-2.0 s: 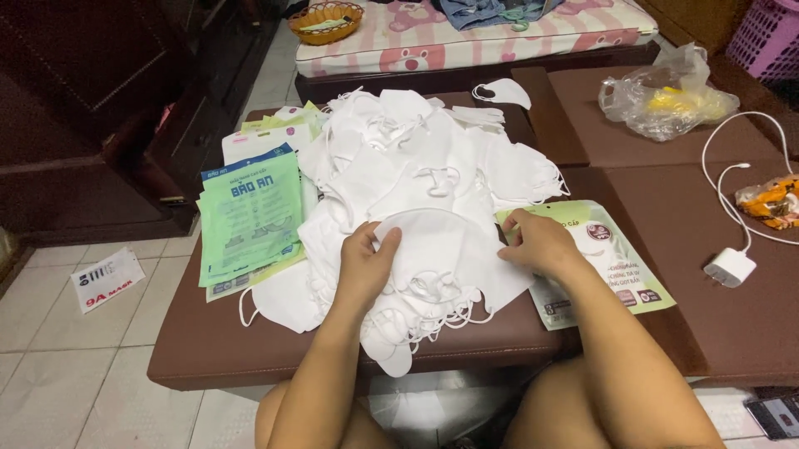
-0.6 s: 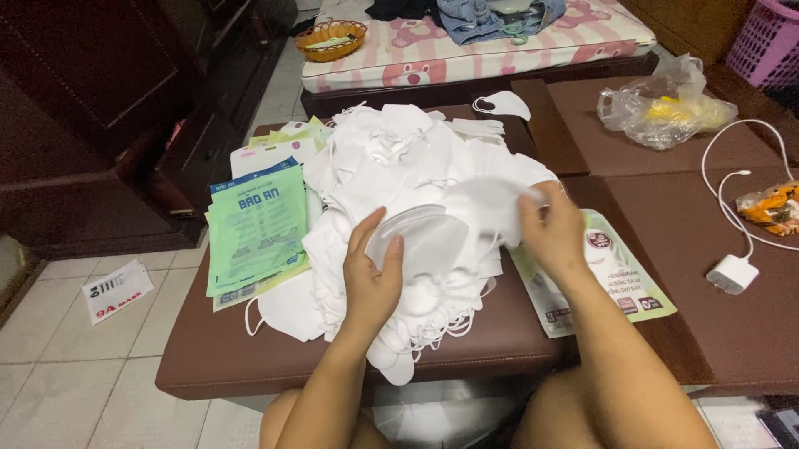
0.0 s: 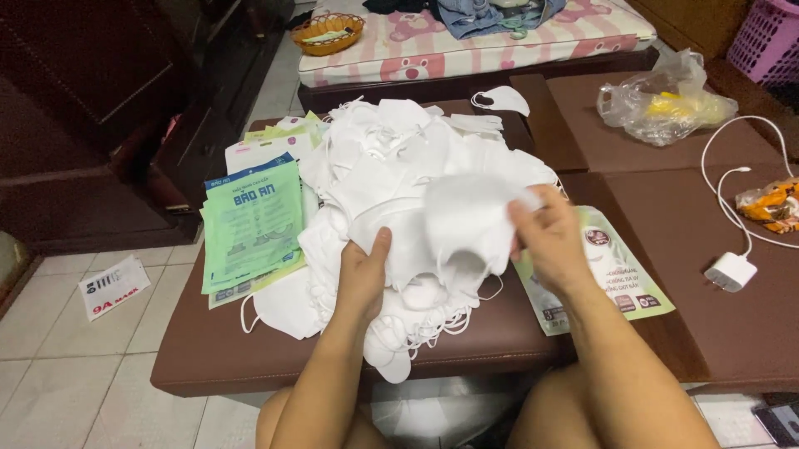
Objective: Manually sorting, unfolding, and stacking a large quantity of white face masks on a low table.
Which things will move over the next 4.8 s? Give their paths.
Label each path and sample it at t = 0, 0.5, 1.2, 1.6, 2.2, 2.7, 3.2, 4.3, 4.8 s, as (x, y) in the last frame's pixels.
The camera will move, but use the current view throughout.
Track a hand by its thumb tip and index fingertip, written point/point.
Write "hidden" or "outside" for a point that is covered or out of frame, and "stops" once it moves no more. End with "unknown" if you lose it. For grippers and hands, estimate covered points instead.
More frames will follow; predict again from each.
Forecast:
stack of white face masks: (397, 237) (402, 244) (419, 249) (400, 239) (413, 250) (403, 246) (401, 247) (407, 250) (403, 245)
white face mask: (472, 222) (411, 236) (421, 245) (404, 234) hidden hidden hidden hidden hidden
white face mask: hidden (470, 249) (472, 252) (493, 204) (416, 244) (406, 240) (403, 241) hidden hidden
white face mask: hidden hidden hidden hidden (482, 264) (479, 268) (482, 268) (419, 246) (415, 238)
white face mask: hidden hidden hidden hidden hidden hidden hidden (476, 249) (507, 193)
left hand: (383, 232)/(385, 228) (393, 236)/(336, 192) (387, 252)/(412, 253) (394, 229)/(395, 217) (396, 241)/(395, 241) (383, 239)/(382, 240) (384, 239)/(383, 235) (397, 236)/(382, 232) (391, 237)/(380, 234)
right hand: (518, 203)/(520, 196) (472, 228)/(480, 213) (467, 246)/(473, 225) (519, 190)/(525, 185) (480, 234)/(497, 205) (483, 260)/(495, 225) (492, 259)/(502, 234) (478, 239)/(489, 226) (543, 194)/(547, 188)

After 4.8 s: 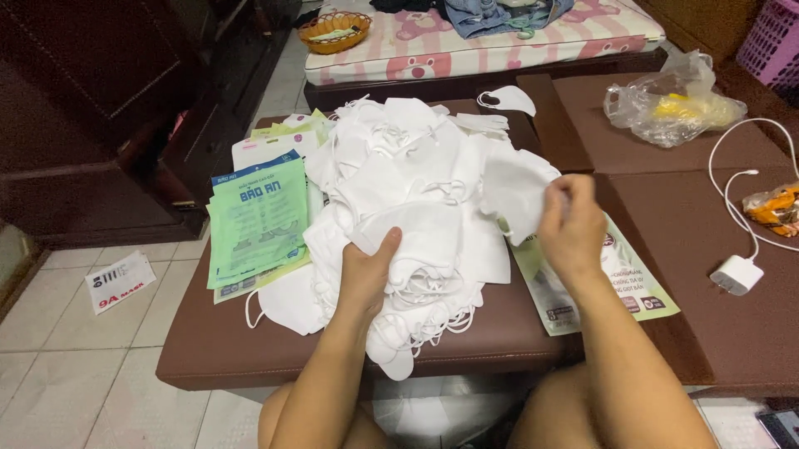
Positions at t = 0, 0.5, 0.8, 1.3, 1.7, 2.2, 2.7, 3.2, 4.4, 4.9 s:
stack of white face masks: (409, 243) (428, 261) (417, 253) (414, 252) (420, 257) (431, 267) (401, 245) (406, 245) stops
white face mask: (514, 193) (440, 263) (427, 253) (424, 252) (418, 253) hidden hidden hidden hidden hidden
white face mask: (484, 253) (488, 255) (489, 256) (510, 213) (480, 254) (441, 268) (406, 237) (410, 237) hidden hidden
white face mask: hidden hidden hidden hidden hidden hidden (469, 253) (507, 216) (419, 237) (414, 234)
white face mask: hidden hidden hidden hidden hidden hidden hidden hidden (477, 251) (504, 207)
left hand: (398, 235)/(387, 233) (422, 243)/(407, 236) (404, 236)/(386, 228) (405, 237)/(386, 229) (416, 246)/(397, 201) (402, 237)/(414, 241) (376, 227)/(372, 234) (392, 235)/(392, 239) (397, 240)/(394, 232) (391, 233)/(389, 232)
right hand: (551, 195)/(555, 188) (470, 231)/(471, 226) (496, 237)/(508, 219) (537, 206)/(541, 199) (495, 229)/(498, 220) (451, 244)/(455, 236) (462, 248)/(479, 228) (531, 201)/(546, 184) (481, 247)/(493, 233) (534, 192)/(537, 184)

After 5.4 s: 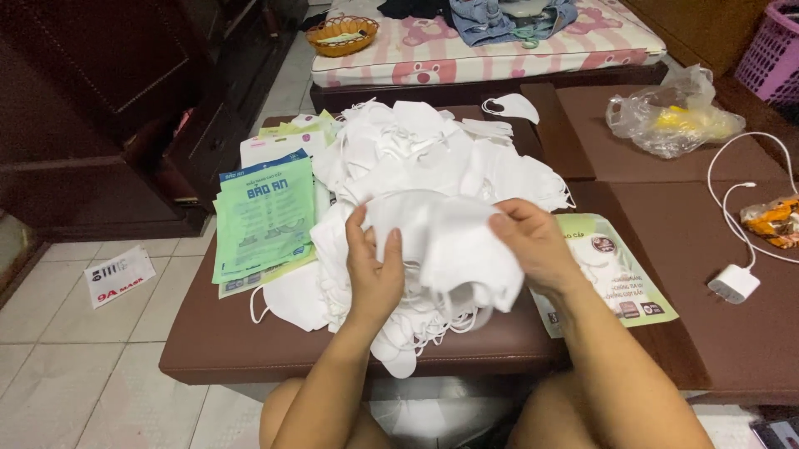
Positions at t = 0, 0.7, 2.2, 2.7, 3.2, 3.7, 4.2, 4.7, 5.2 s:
stack of white face masks: (406, 231) (425, 245) (365, 220) (354, 216) (410, 247) (388, 233) (373, 224) (420, 249) (368, 225)
white face mask: (468, 256) (450, 251) (371, 218) (359, 213) hidden hidden hidden hidden hidden
white face mask: hidden hidden (438, 232) (452, 223) (419, 240) (391, 228) (375, 220) hidden hidden
white face mask: hidden hidden hidden hidden hidden (450, 252) (495, 204) (429, 245) (371, 223)
left hand: (395, 231)/(363, 198) (397, 231)/(380, 192) (345, 223)/(345, 203) (339, 222)/(341, 203) (411, 234)/(408, 233) (378, 220)/(375, 218) (360, 215)/(358, 213) (414, 231)/(407, 233) (356, 217)/(345, 213)
right hand: (497, 215)/(494, 212) (471, 241)/(477, 217) (436, 261)/(447, 224) (474, 216)/(486, 200) (450, 226)/(462, 208) (441, 250)/(448, 233) (537, 192)/(536, 185) (469, 221)/(467, 215) (434, 265)/(442, 234)

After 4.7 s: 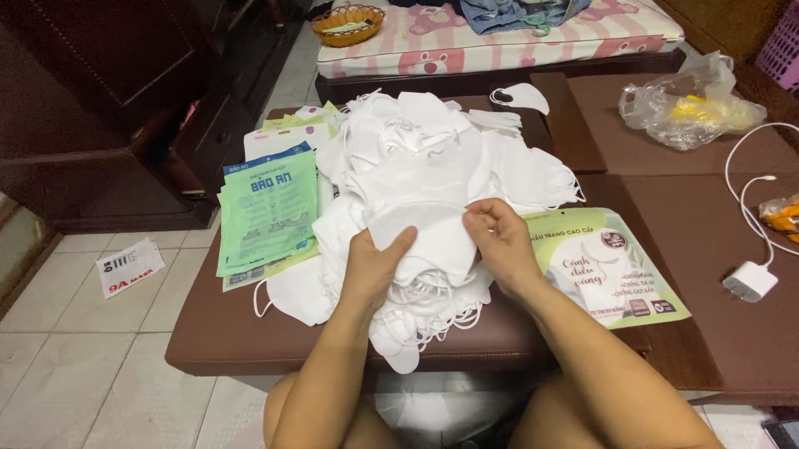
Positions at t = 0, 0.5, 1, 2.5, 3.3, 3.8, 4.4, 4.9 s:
stack of white face masks: (422, 243) (368, 220) (369, 218) (351, 206) (378, 219) (380, 224) (412, 231) (418, 239)
white face mask: (431, 239) (372, 217) (371, 214) hidden hidden hidden hidden hidden
white face mask: hidden (443, 228) (466, 194) (359, 200) (383, 215) (380, 222) hidden hidden
white face mask: hidden hidden hidden (433, 237) (457, 223) (460, 212) (431, 231) (424, 234)
left hand: (415, 225)/(408, 227) (356, 211)/(345, 207) (357, 214)/(345, 207) (331, 208)/(263, 187) (347, 215)/(313, 174) (370, 220)/(341, 181) (395, 233)/(396, 215) (395, 219)/(390, 222)
right hand: (472, 215)/(470, 209) (436, 259)/(445, 228) (490, 202)/(493, 198) (434, 248)/(440, 224) (484, 219)/(484, 201) (507, 199)/(495, 196) (462, 219)/(469, 217) (456, 221)/(464, 219)

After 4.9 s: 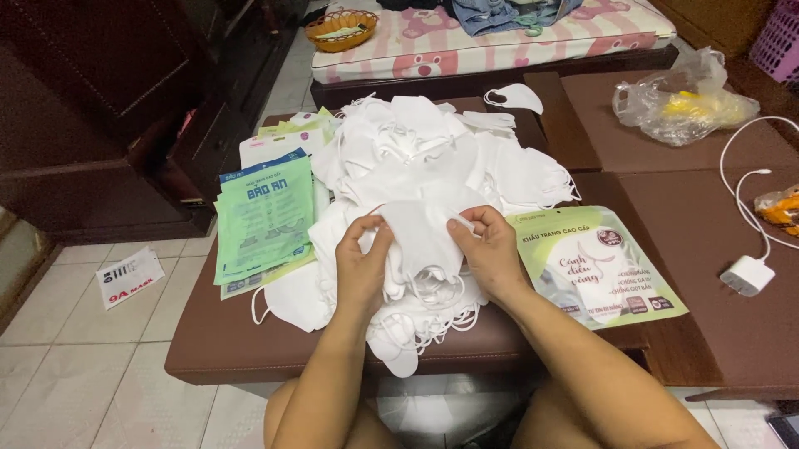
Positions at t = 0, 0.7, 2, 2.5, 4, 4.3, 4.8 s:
stack of white face masks: (416, 242) (379, 227) (361, 221) (353, 219) (363, 230) (347, 225) (369, 229)
white face mask: (422, 237) (384, 223) hidden hidden hidden hidden hidden
white face mask: hidden (459, 220) (366, 221) (358, 219) hidden hidden hidden
white face mask: hidden hidden (428, 251) (420, 254) (369, 228) (351, 222) (372, 227)
white face mask: hidden hidden hidden hidden hidden (426, 243) (464, 180)
left hand: (392, 223)/(387, 225) (352, 215)/(327, 196) (331, 211)/(326, 211) (323, 208)/(320, 209) (339, 214)/(334, 212) (315, 209)/(312, 209) (347, 214)/(344, 210)
right hand: (454, 223)/(462, 221) (469, 217)/(486, 196) (424, 251)/(436, 226) (414, 260)/(419, 249) (448, 224)/(450, 213) (420, 254)/(430, 229) (498, 187)/(498, 180)

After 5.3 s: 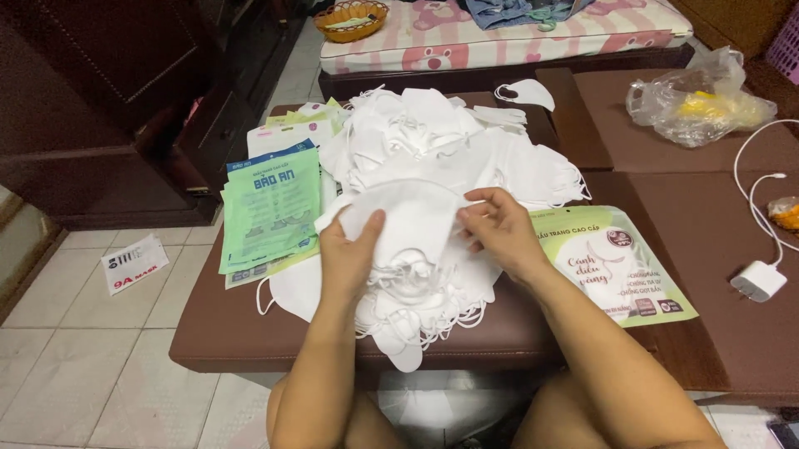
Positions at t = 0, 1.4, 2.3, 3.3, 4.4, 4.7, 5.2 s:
stack of white face masks: (399, 224) (422, 237) (352, 203) (366, 216) (389, 235) (405, 239) (354, 216)
white face mask: (409, 218) (425, 231) (357, 200) (370, 212) (390, 231) hidden hidden
white face mask: hidden hidden (433, 242) (436, 259) (472, 204) (418, 230) (361, 214)
left hand: (383, 214)/(375, 207) (406, 224)/(396, 221) (331, 200)/(289, 184) (336, 210)/(283, 172) (362, 228)/(370, 210) (375, 228)/(380, 215) (332, 211)/(289, 171)
right hand: (460, 217)/(468, 200) (469, 220)/(476, 215) (437, 246)/(451, 217) (426, 253)/(432, 239) (512, 194)/(501, 182) (463, 222)/(462, 211) (450, 241)/(459, 214)

